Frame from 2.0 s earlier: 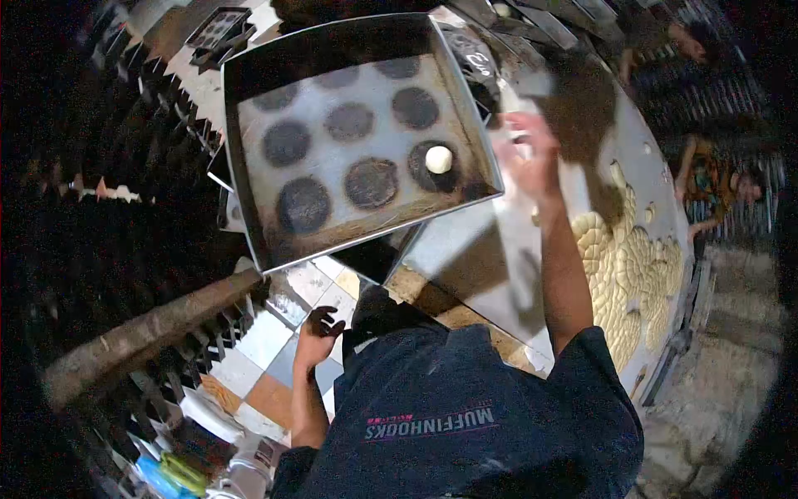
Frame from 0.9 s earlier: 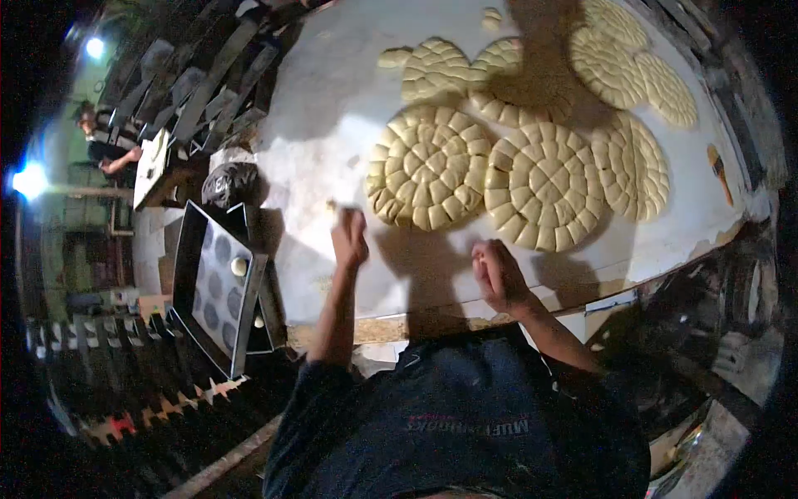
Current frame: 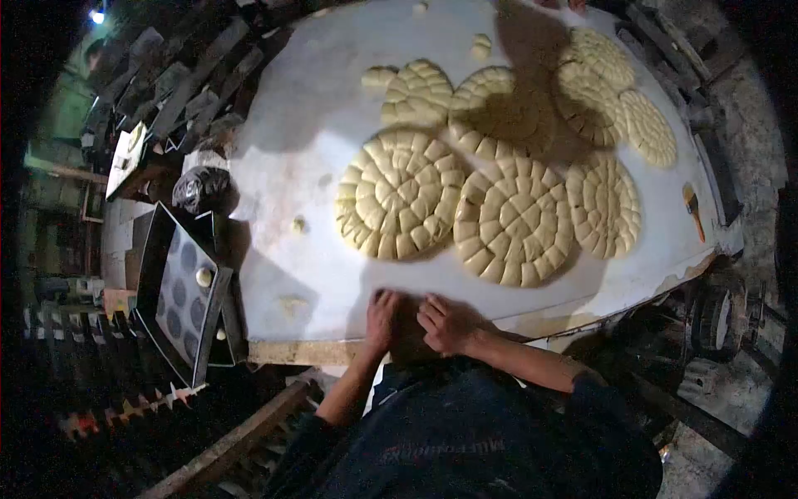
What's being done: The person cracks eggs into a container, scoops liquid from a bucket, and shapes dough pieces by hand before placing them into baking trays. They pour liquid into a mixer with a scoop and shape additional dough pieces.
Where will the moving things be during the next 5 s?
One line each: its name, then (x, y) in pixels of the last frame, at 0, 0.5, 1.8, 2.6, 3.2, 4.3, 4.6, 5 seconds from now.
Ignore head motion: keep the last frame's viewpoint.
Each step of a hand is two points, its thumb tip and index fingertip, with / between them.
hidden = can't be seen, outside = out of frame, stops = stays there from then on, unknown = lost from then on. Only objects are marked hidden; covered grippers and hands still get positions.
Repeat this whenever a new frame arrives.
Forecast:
left hand: (394, 301)/(397, 291) (375, 314)/(374, 306) (241, 287)/(238, 277) (334, 294)/(335, 282) (298, 211)/(294, 211) (367, 275)/(366, 264) (354, 290)/(354, 277) (364, 325)/(367, 308)
right hand: (426, 326)/(428, 314) (439, 316)/(439, 302) (275, 227)/(286, 229) (349, 286)/(351, 286) (424, 275)/(429, 270) (410, 292)/(414, 286) (428, 279)/(431, 274) (428, 313)/(428, 311)

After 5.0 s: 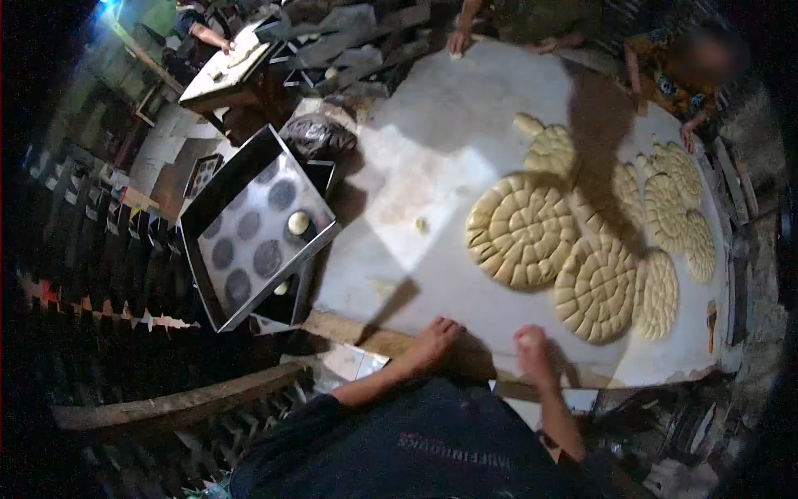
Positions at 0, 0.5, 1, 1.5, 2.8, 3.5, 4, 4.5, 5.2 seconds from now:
dough ball: hidden (461, 309) (481, 330) (466, 309) (444, 326) (400, 294) (267, 264) stops
dough ball: hidden (381, 209) (375, 209) (375, 209) (375, 209) (375, 209) hidden hidden (471, 319)
left hand: (452, 333)/(461, 318) (386, 204)/(375, 188) (351, 289)/(347, 272) (367, 345)/(362, 340) (447, 326)/(441, 315) (337, 378)/(330, 377) (332, 391)/(334, 394) (329, 392)/(329, 393) (369, 393)/(366, 386)
right hand: (518, 339)/(518, 337) (455, 314)/(465, 297) (470, 318)/(472, 315) (462, 299)/(464, 295) (456, 336)/(446, 310) (401, 297)/(390, 280) (258, 276)/(253, 257) (312, 187)/(313, 179) (467, 318)/(468, 308)

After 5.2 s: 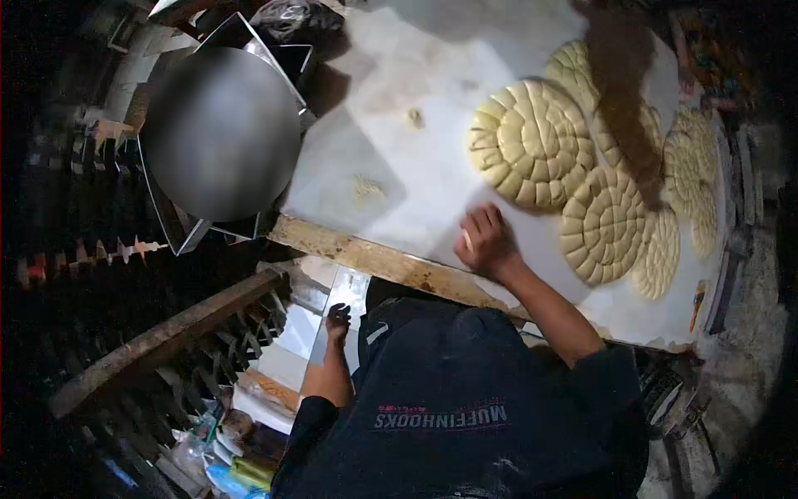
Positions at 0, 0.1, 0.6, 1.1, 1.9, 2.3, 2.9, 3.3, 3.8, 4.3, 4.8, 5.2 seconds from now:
dough ball: (466, 237) (466, 237) (462, 236) (458, 235) (426, 234) (376, 195) (217, 157) (198, 126) (205, 123) stops
dough ball: hidden hidden hidden hidden hidden hidden hidden hidden hidden hidden (453, 155) (426, 277)
left hand: (345, 308)/(342, 299) (353, 310)/(350, 303) (335, 295)/(331, 290) (353, 270)/(351, 265) (432, 231)/(428, 217) (325, 267)/(316, 257) (271, 270)/(270, 256) (269, 289)/(265, 283) (248, 289)/(244, 286) (477, 148)/(452, 136) (460, 146)/(437, 136) (433, 257)/(430, 237)
right hand: (462, 235)/(464, 222) (453, 224)/(457, 212) (441, 228)/(443, 225) (460, 248)/(461, 223) (443, 252)/(434, 219) (385, 200)/(372, 183) (212, 171)/(212, 144) (200, 129)/(196, 112) (230, 122)/(217, 105) (539, 254)/(543, 251) (542, 252)/(546, 252) (457, 271)/(463, 250)

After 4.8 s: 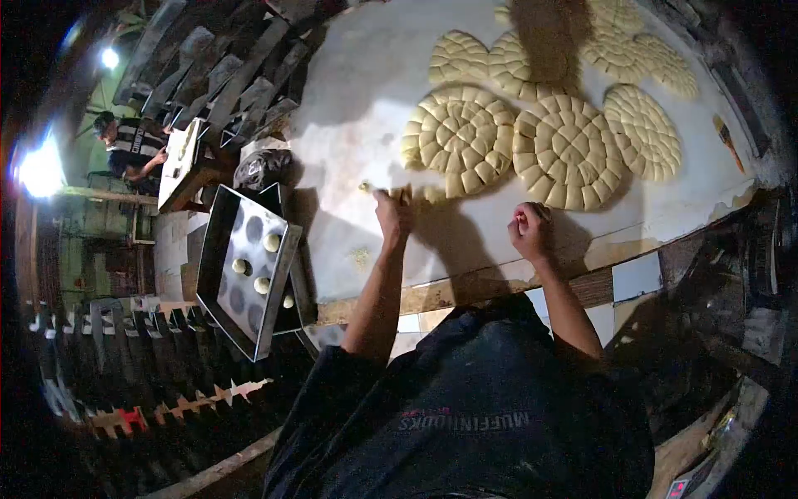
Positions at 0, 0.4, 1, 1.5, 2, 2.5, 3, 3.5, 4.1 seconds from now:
dough ball: hidden (442, 257) hidden hidden hidden hidden hidden (417, 255) hidden
dough ball: (399, 195) (410, 279) hidden hidden hidden hidden hidden (332, 194) (330, 196)
left hand: (402, 185)/(386, 190) (406, 272)/(401, 260) (423, 233)/(422, 217) (440, 228)/(438, 217) (446, 239)/(443, 228) (451, 256)/(452, 246) (428, 272)/(430, 252) (336, 196)/(319, 184) (315, 284)/(307, 272)
right hand: (515, 215)/(518, 212) (427, 272)/(430, 255) (489, 228)/(493, 221) (482, 227)/(484, 217) (485, 238)/(487, 231) (495, 246)/(496, 240) (489, 243)/(491, 241) (396, 259)/(393, 242) (386, 239)/(388, 235)

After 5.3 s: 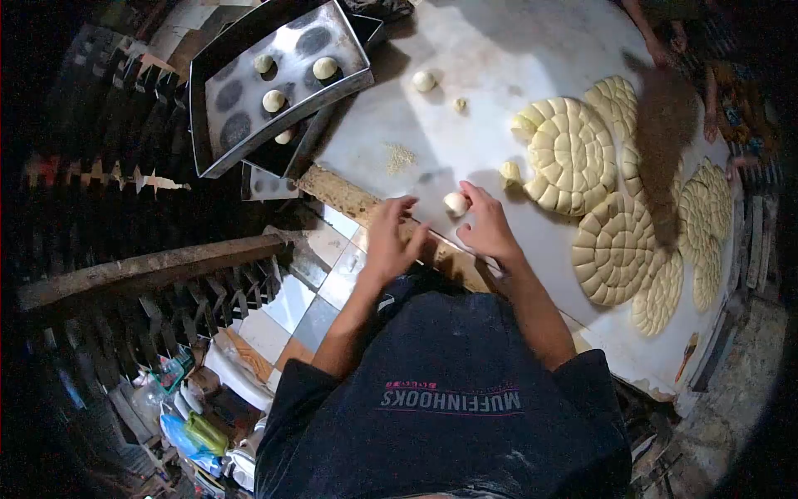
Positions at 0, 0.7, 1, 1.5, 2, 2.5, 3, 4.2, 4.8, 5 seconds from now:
dough ball: (456, 203) (433, 203) (413, 159) (298, 120) (227, 133) stops
dough ball: (424, 81) (424, 81) (424, 81) (424, 81) (424, 81) (424, 81) (454, 213) (448, 211) (446, 202) (408, 202)
left hand: (424, 220)/(411, 197) (441, 197)/(441, 187) (343, 205)/(334, 194) (272, 234)/(268, 235) (258, 253)/(255, 255) (282, 273)/(280, 274) (302, 268)/(300, 268) (358, 217)/(357, 210) (445, 199)/(448, 188) (401, 192)/(412, 186)
right hand: (466, 218)/(468, 180) (440, 213)/(433, 183) (412, 166)/(404, 143) (285, 133)/(281, 110) (227, 133)/(217, 118) (418, 28)/(426, 31) (451, 200)/(453, 187) (448, 213)/(449, 196) (449, 216)/(454, 184) (415, 210)/(409, 183)

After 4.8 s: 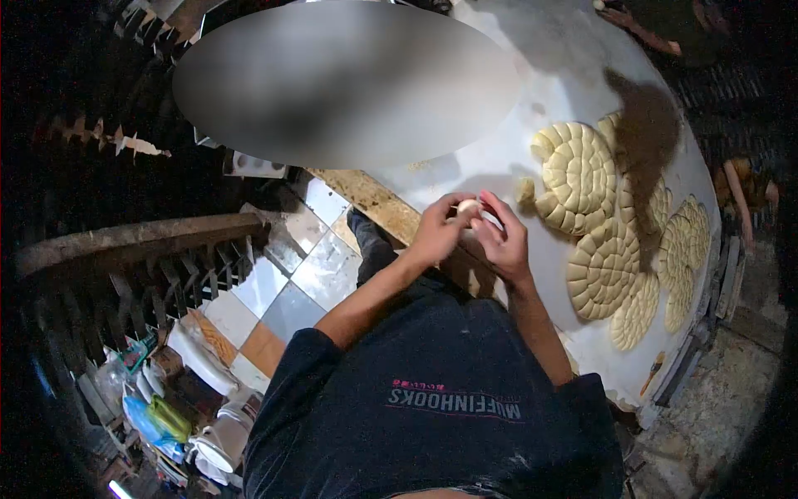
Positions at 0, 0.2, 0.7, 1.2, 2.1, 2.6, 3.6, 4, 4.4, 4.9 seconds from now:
dough ball: (469, 208) (433, 204) (441, 159) (440, 126) (343, 12) stops
cut dough piece: hidden hidden hidden hidden hidden hidden hidden (555, 284) (529, 246) hidden
left hand: (471, 206)/(473, 195) (431, 193)/(439, 188) (329, 185)/(325, 176) (289, 211)/(283, 206) (272, 224)/(271, 222) (419, 208)/(426, 191) (476, 239)/(483, 219) (490, 244)/(492, 222) (520, 205)/(527, 190) (522, 217)/(529, 207)
right hand: (474, 223)/(483, 193) (443, 214)/(441, 186) (442, 170)/(439, 148) (445, 122)/(443, 105) (356, 15)/outside (505, 224)/(506, 220) (507, 248)/(514, 240) (562, 278)/(554, 280) (529, 251)/(539, 247) (516, 258)/(525, 250)

